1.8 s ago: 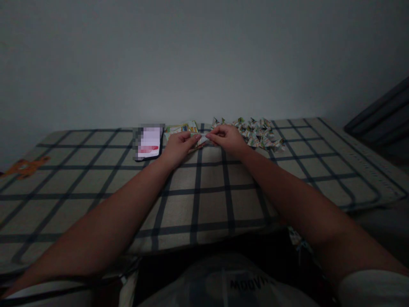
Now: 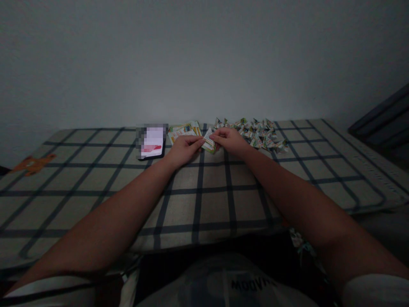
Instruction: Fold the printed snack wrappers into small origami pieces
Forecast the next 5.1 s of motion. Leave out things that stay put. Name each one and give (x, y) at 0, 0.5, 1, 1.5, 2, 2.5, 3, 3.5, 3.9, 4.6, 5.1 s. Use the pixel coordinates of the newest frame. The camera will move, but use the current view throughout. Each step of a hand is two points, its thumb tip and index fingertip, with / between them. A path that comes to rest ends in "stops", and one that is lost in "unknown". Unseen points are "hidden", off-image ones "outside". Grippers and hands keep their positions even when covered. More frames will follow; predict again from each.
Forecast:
left hand: (206, 141)/(206, 149) (203, 139)/(203, 144) (205, 138)/(201, 144) (204, 136)/(200, 143) (205, 138)/(201, 141) (206, 140)/(204, 148) (206, 136)/(204, 143) (203, 134)/(202, 144) (201, 132)/(200, 141) (207, 140)/(202, 144) (208, 137)/(206, 142)
right hand: (208, 137)/(212, 141) (207, 141)/(209, 141) (206, 143)/(206, 141) (206, 143)/(204, 137) (208, 147)/(207, 143) (207, 143)/(211, 147) (206, 145)/(210, 148) (206, 145)/(210, 150) (205, 147)/(212, 155) (209, 141)/(215, 148) (207, 142)/(214, 146)

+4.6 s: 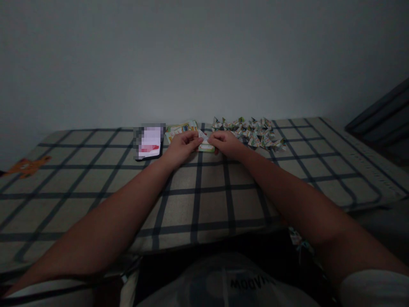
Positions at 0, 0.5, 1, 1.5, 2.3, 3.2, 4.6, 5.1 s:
left hand: (205, 140)/(200, 144) (205, 136)/(204, 142) (203, 134)/(203, 134) (201, 135)/(202, 140) (203, 139)/(203, 135) (204, 138)/(204, 134) (210, 146)/(205, 146) (208, 142)/(204, 135)
right hand: (207, 140)/(213, 147) (205, 142)/(212, 146) (203, 140)/(205, 140) (208, 136)/(206, 136) (207, 136)/(206, 135) (207, 137)/(210, 141) (206, 134)/(208, 121) (204, 139)/(208, 141)

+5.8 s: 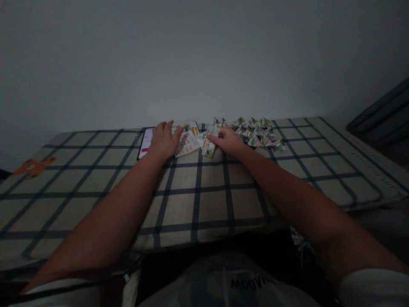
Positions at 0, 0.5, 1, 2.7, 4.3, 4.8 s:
printed snack wrapper: (208, 142) (209, 142) (207, 143) (198, 139) (203, 134) (201, 133)
left hand: (181, 129)/(173, 122) (207, 138)/(204, 139) (211, 146)/(207, 147) (196, 129)/(193, 140) (202, 139)/(198, 127) (200, 136)/(197, 127)
right hand: (206, 137)/(209, 141) (205, 137)/(211, 141) (206, 137)/(213, 143) (202, 148)/(207, 149) (210, 133)/(206, 124) (209, 132)/(205, 127)

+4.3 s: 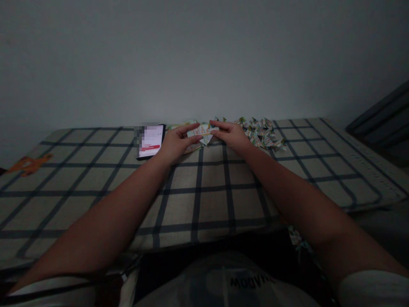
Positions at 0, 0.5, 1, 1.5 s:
left hand: (203, 139)/(198, 126) (201, 135)/(198, 126) (201, 137)/(199, 135) unknown
right hand: (211, 132)/(207, 123) (210, 132)/(206, 126) (211, 135)/(207, 136) (211, 134)/(210, 138)

